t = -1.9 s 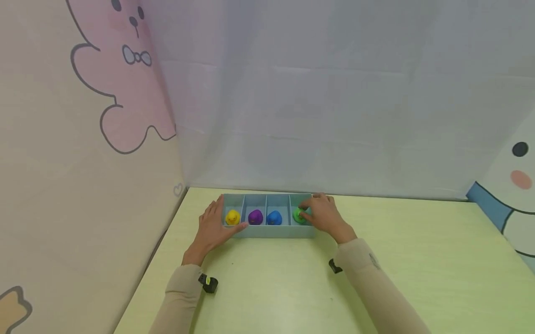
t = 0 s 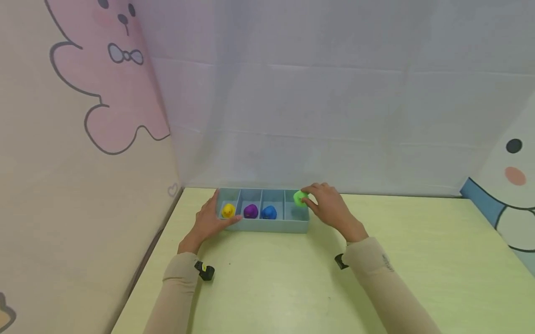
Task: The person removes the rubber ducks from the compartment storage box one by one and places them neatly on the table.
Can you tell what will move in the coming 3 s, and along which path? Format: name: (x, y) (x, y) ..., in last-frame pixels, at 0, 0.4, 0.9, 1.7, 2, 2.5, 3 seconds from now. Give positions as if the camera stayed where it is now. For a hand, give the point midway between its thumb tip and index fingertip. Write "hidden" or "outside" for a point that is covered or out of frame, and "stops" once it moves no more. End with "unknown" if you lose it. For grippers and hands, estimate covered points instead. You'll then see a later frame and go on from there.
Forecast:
green rubber duck: (300, 199) (309, 198) (315, 200) (316, 212) stops
right hand: (301, 198) (309, 198) (315, 200) (316, 210) stops

